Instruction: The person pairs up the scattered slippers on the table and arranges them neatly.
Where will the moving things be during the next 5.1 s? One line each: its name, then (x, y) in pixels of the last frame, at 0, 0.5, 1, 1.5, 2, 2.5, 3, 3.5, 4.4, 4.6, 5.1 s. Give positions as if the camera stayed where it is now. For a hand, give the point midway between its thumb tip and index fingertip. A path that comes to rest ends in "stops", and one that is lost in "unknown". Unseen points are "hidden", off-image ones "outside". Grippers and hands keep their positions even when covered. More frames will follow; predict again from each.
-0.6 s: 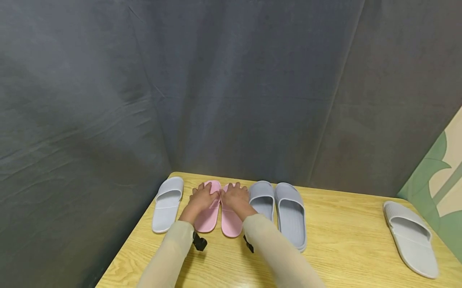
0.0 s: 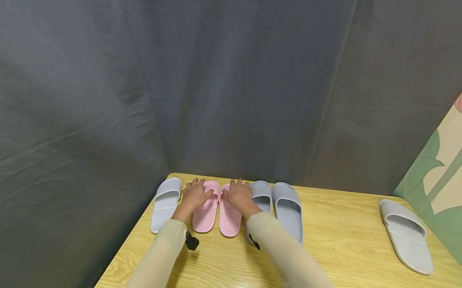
right hand: (234, 186) (241, 182) (252, 182) (267, 182) (278, 183) (287, 186) (294, 187) (307, 190) (327, 193) (332, 194) (345, 198)

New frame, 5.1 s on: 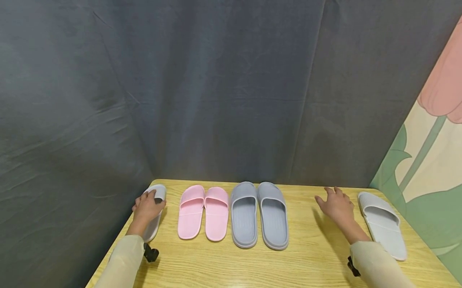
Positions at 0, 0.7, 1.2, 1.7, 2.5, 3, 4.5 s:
white slipper: (383, 225) (383, 225) (383, 225) (379, 223) (378, 222) (378, 223) (370, 215)
right hand: (327, 194) (346, 197) (360, 198) (372, 200) (371, 200) (372, 200) (366, 192)

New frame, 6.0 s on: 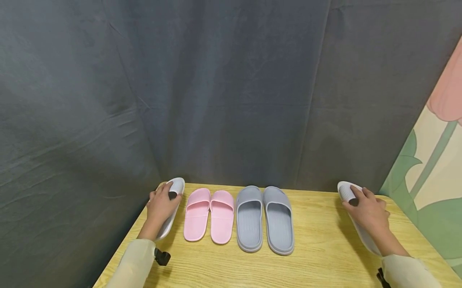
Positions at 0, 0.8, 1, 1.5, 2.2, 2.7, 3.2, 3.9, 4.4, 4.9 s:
white slipper: (167, 208) (176, 209) (177, 210) (181, 211) (188, 210) (193, 211) (196, 211) (205, 210) (211, 209) (218, 209)
white slipper: (361, 218) (355, 219) (352, 218) (346, 217) (341, 218) (335, 218) (332, 217) (326, 216) (322, 215) (319, 216)
left hand: (180, 188) (190, 188) (191, 188) (196, 189) (201, 188) (206, 188) (211, 188) (219, 186) (225, 185) (231, 185)
right hand: (354, 194) (348, 194) (345, 194) (339, 195) (333, 195) (328, 194) (325, 194) (319, 193) (315, 191) unknown

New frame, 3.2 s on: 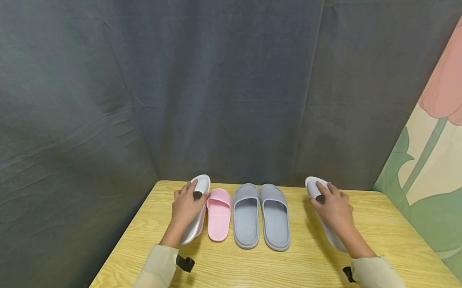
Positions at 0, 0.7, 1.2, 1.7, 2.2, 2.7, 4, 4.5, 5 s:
white slipper: (193, 209) (202, 208) (208, 207) (215, 207) (223, 207) (230, 206) (251, 206) (258, 206) (264, 205)
white slipper: (327, 214) (321, 213) (318, 212) (315, 212) (312, 212) (311, 213) (306, 211) stops
left hand: (208, 186) (216, 184) (221, 183) (228, 183) (237, 184) (243, 183) (264, 182) (270, 182) (276, 180)
right hand: (320, 191) (314, 190) (311, 188) unknown

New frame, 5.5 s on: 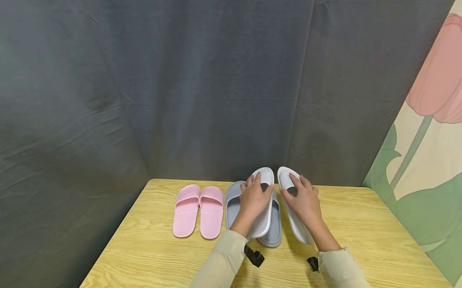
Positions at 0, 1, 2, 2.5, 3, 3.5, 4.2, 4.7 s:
white slipper: (260, 203) (265, 203) (278, 203) (286, 204) (291, 205) (295, 208) (299, 213) (300, 217)
white slipper: (297, 205) (298, 205) (310, 204) (318, 207) (323, 208) (326, 211) (331, 216) (331, 219)
left hand: (271, 178) (277, 180) (290, 179) (299, 181) (303, 183) (307, 185) (311, 191) (311, 194)
right hand: (293, 182) (293, 182) (306, 181) (314, 183) (319, 185) (322, 188) (325, 193) (324, 196)

